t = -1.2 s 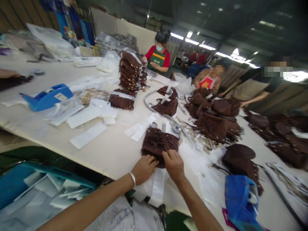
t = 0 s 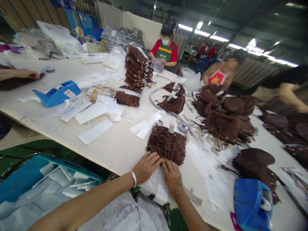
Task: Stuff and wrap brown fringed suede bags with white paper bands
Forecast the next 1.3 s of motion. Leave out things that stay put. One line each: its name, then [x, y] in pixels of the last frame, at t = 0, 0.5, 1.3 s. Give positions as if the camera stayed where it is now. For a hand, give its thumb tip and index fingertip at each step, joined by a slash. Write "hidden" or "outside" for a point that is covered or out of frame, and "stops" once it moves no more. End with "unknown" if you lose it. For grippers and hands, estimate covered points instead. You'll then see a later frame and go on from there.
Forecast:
left hand: [157, 166]/[163, 160] [156, 164]/[161, 158] [150, 143]/[154, 140]
right hand: [165, 168]/[162, 159] [160, 141]/[158, 138] [155, 120]/[157, 124]

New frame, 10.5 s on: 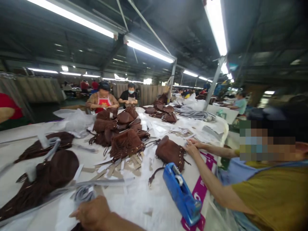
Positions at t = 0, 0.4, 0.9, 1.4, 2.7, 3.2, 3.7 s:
right hand: [72, 220]/[73, 223] [76, 212]/[79, 216] [78, 215]/[76, 215] [72, 215]/[80, 212] unknown

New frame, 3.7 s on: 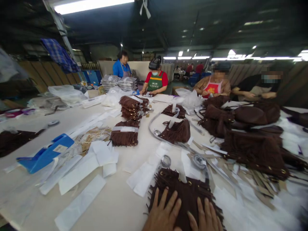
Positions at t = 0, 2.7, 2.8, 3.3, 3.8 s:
left hand: [180, 221]/[180, 199] [183, 214]/[182, 191] [180, 216]/[180, 192] [182, 218]/[179, 192] [185, 226]/[179, 196]
right hand: [189, 214]/[198, 197] [190, 207]/[190, 188] [190, 207]/[189, 189] [188, 208]/[190, 189] [189, 211]/[190, 192]

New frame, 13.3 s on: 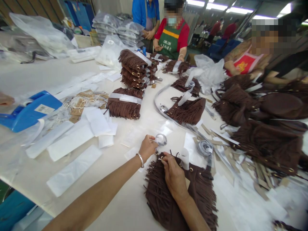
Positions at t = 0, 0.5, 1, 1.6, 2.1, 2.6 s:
brown fringed suede bag: [181, 196] [180, 192] [175, 187] [177, 183] stops
coiled strap wrapped in white paper: [161, 140] [153, 143] [148, 148] [145, 155] [145, 157] [145, 157]
left hand: [159, 144]/[156, 139] [156, 156]/[153, 146] [154, 153]/[151, 149] [152, 157]/[148, 154] stops
right hand: [166, 162]/[162, 161] [165, 157]/[162, 156] [166, 153]/[161, 154] [171, 165]/[161, 160] stops

